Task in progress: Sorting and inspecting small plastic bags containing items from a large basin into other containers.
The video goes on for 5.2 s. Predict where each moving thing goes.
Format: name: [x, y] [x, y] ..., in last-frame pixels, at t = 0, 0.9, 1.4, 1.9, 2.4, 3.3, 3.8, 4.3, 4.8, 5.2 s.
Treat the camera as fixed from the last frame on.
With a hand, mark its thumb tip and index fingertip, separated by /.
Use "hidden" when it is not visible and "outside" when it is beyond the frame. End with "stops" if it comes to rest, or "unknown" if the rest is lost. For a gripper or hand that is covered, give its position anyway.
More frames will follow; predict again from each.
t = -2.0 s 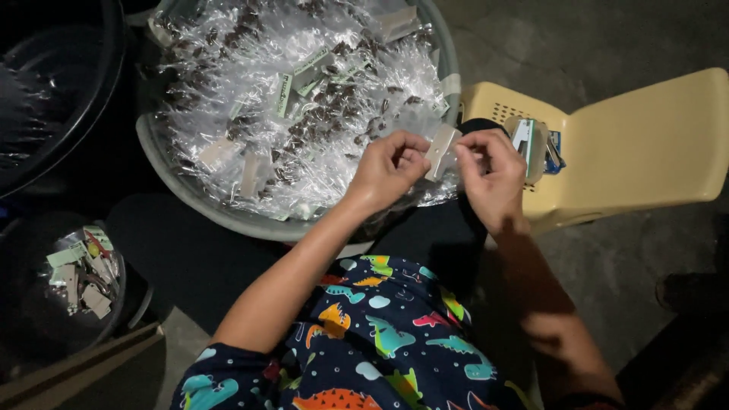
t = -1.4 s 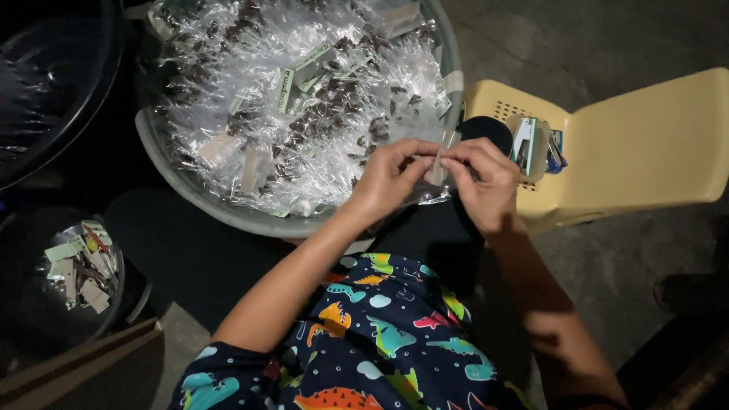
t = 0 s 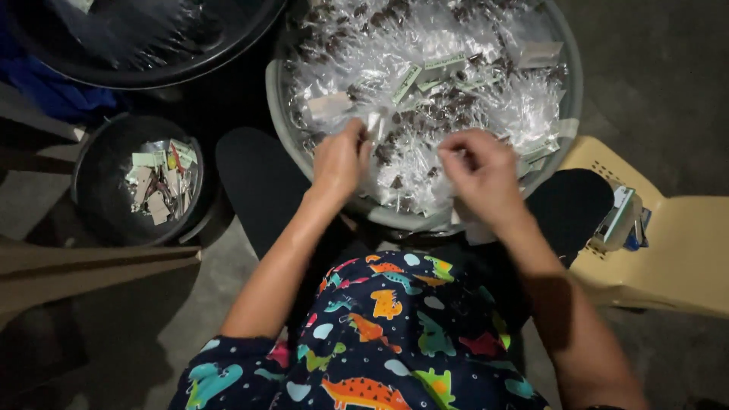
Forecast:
bundle of small plastic bags with card labels: [461, 214] [430, 204] [442, 193] [439, 173] [429, 183] [427, 186] [430, 187] [430, 187] [466, 178] [469, 167]
small plastic bag packet with card label: [376, 128] [425, 156] hidden hidden hidden hidden hidden hidden hidden hidden
small plastic bag packet with card label: [328, 106] [328, 106] [328, 106] [339, 118] [395, 134] [427, 149] [432, 143] hidden hidden hidden
left hand: [369, 148]/[363, 142] [419, 148]/[425, 137] [441, 136]/[443, 129] [332, 119]/[335, 113] [390, 128]/[391, 119] [429, 145]/[435, 138] [425, 145]/[437, 131] [413, 146]/[414, 143] [484, 141]/[476, 132] [393, 88]/[397, 81]
right hand: [437, 153]/[438, 147] [426, 147]/[424, 142] [460, 142]/[463, 133] [521, 131]/[519, 133] [440, 139]/[441, 133] [432, 139]/[431, 132] [433, 140]/[434, 139] [439, 168]/[443, 160] [550, 128]/[550, 122] [552, 129]/[554, 125]

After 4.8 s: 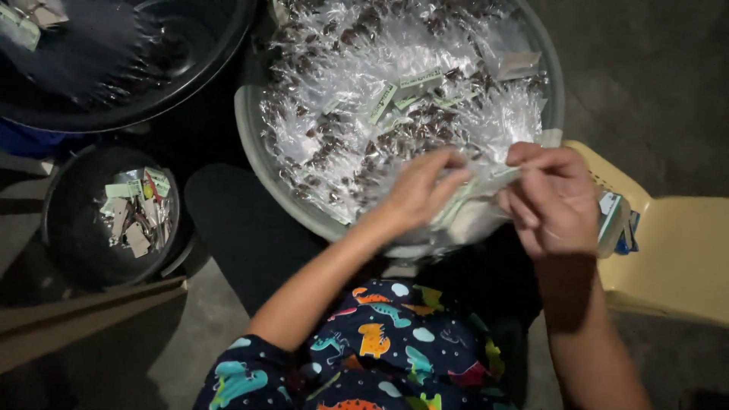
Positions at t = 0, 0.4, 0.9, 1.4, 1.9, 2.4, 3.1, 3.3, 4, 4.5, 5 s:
bundle of small plastic bags with card labels: [447, 216] [449, 208] [421, 214] [426, 222] [457, 214] [445, 194] [431, 209] [435, 214] [440, 207] [449, 187] [418, 200]
small plastic bag packet with card label: hidden [384, 102] [428, 143] [431, 167] hidden hidden hidden hidden hidden hidden hidden
small plastic bag packet with card label: hidden hidden hidden hidden hidden [431, 74] [460, 156] [462, 167] hidden hidden hidden
small plastic bag packet with card label: hidden hidden [337, 98] [337, 98] [337, 98] [337, 98] [337, 98] [337, 98] [337, 98] [326, 98] [429, 132]
left hand: [464, 174]/[455, 163] [369, 110]/[374, 103] [422, 149]/[425, 130] [429, 161]/[435, 155] [494, 150]/[501, 145] [415, 76]/[419, 76] [457, 144]/[477, 132] [460, 154]/[476, 143] [488, 154]/[485, 145] [319, 109]/[327, 114] [419, 148]/[422, 127]
right hand: [528, 170]/[528, 165] [531, 168]/[532, 164] [437, 148]/[436, 146] [436, 166]/[433, 155] [501, 156]/[500, 149] [522, 159]/[519, 156] [469, 146]/[469, 140] [470, 153]/[468, 141] [489, 166]/[493, 154] [541, 178]/[540, 172] [451, 150]/[449, 145]

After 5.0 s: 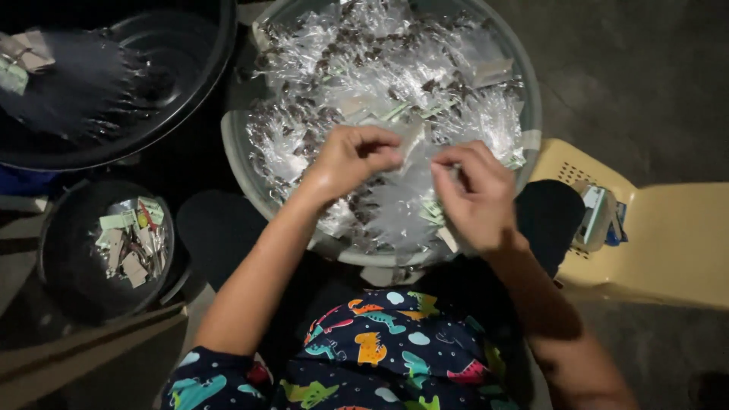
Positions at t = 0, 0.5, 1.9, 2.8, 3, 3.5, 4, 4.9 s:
bundle of small plastic bags with card labels: [408, 214] [410, 222] [466, 218] [514, 201] [498, 221] [499, 224] [493, 185] [513, 189]
small plastic bag packet with card label: [491, 73] [491, 73] [491, 73] [498, 72] [503, 125] hidden hidden hidden
small plastic bag packet with card label: [412, 148] [434, 158] hidden hidden hidden hidden hidden hidden
left hand: [404, 163]/[406, 143] [419, 164]/[434, 147] [515, 176]/[501, 161] [471, 70]/[478, 71] [491, 125]/[501, 116] [521, 155]/[525, 149] [627, 196]/[641, 180] [379, 59]/[390, 38]
right hand: [435, 163]/[433, 159] [438, 158]/[436, 159] [554, 173]/[560, 168] [595, 152]/[601, 147] [531, 132]/[532, 132] [523, 157]/[528, 146] [612, 191]/[614, 186] [630, 167]/[632, 164]

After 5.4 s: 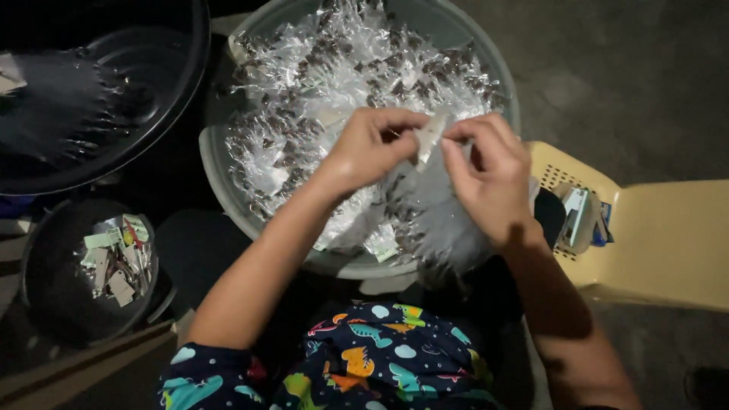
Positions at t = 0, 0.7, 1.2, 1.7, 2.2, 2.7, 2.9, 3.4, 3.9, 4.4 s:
bundle of small plastic bags with card labels: [444, 222] [454, 224] [452, 198] [461, 198] [451, 196] [426, 215] [420, 215] [356, 216] [308, 208] [292, 198]
small plastic bag packet with card label: hidden hidden hidden hidden [370, 94] [419, 138] [412, 150] hidden hidden hidden
left hand: [418, 141]/[435, 123] [464, 162]/[468, 156] [539, 170]/[546, 161] [389, 119]/[394, 121] [356, 96]/[359, 94] [409, 138]/[422, 119] [407, 142]/[413, 128] [336, 108]/[336, 94] [312, 152]/[318, 153] [283, 142]/[283, 133]
right hand: [447, 137]/[445, 136] [462, 157]/[462, 146] [545, 180]/[552, 167] [583, 160]/[585, 153] [503, 144]/[504, 138] [427, 132]/[426, 132] [414, 141]/[415, 139] [383, 151]/[387, 134] [290, 102]/[292, 101] [290, 148]/[292, 104]

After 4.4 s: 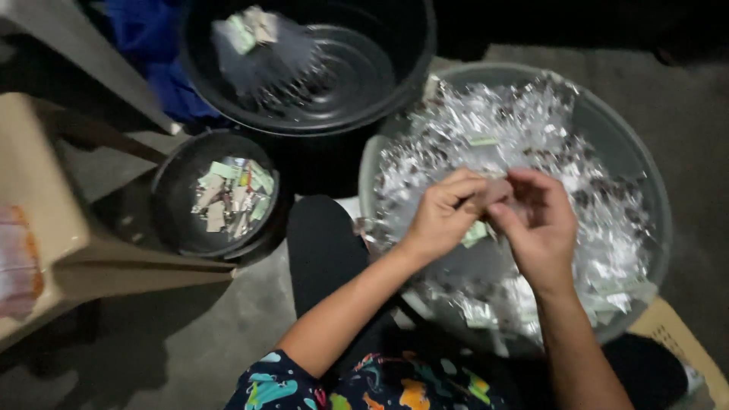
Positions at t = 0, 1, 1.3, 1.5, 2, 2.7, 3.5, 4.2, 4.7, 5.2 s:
bundle of small plastic bags with card labels: [467, 245] [478, 238] [484, 235] [485, 234] [490, 247] [469, 236] [461, 249] [449, 233] [416, 68] outside
tied bundle of small plastic bags with card labels: [268, 55] [268, 55] [268, 55] [268, 55] [268, 55] [268, 55] [268, 55] [268, 55] [268, 55] [299, 56]
left hand: [489, 197]/[498, 192] [509, 212]/[519, 198] [517, 218]/[524, 205] [514, 214]/[510, 213] [495, 198]/[497, 202] [507, 212]/[514, 207] [492, 222]/[500, 217] [487, 210]/[470, 217] outside [289, 57]/[280, 61]
right hand: [488, 204]/[515, 173] [524, 199]/[532, 201] [523, 206]/[518, 213] [526, 204]/[521, 195] [511, 204]/[517, 206] [518, 203]/[517, 204] [495, 232]/[495, 225] [513, 204]/[507, 197] [523, 16]/[523, 15] outside

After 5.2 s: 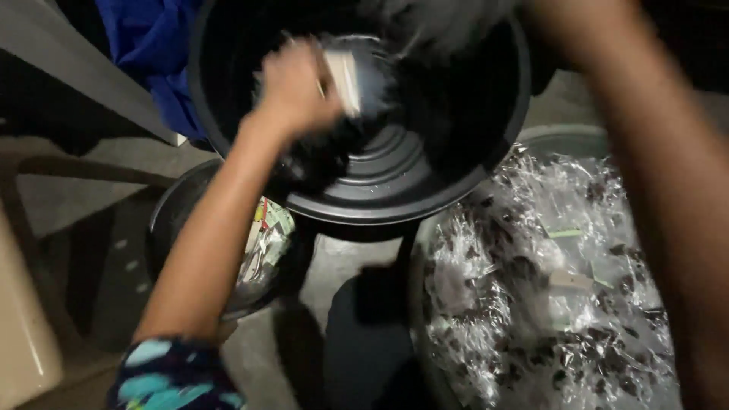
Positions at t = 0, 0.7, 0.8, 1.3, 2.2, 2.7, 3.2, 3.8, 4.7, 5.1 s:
bundle of small plastic bags with card labels: [444, 23] [413, 110] [407, 114] [400, 132] stops
tied bundle of small plastic bags with card labels: [342, 85] [321, 159] [331, 158] stops
thin clear plastic tie strip: hidden hidden hidden hidden hidden [475, 319] outside outside outside outside
left hand: [333, 97]/[320, 98] [318, 207]/[327, 187] [252, 223]/[262, 222] [270, 244]/[256, 235] [213, 220]/[214, 220] [470, 319]/[469, 313] outside outside outside outside
right hand: [485, 32]/[492, 27] [447, 169]/[458, 159] [446, 161]/[451, 151] [521, 214]/[520, 211] [519, 270]/[514, 257] [472, 349]/[482, 290] outside outside outside outside

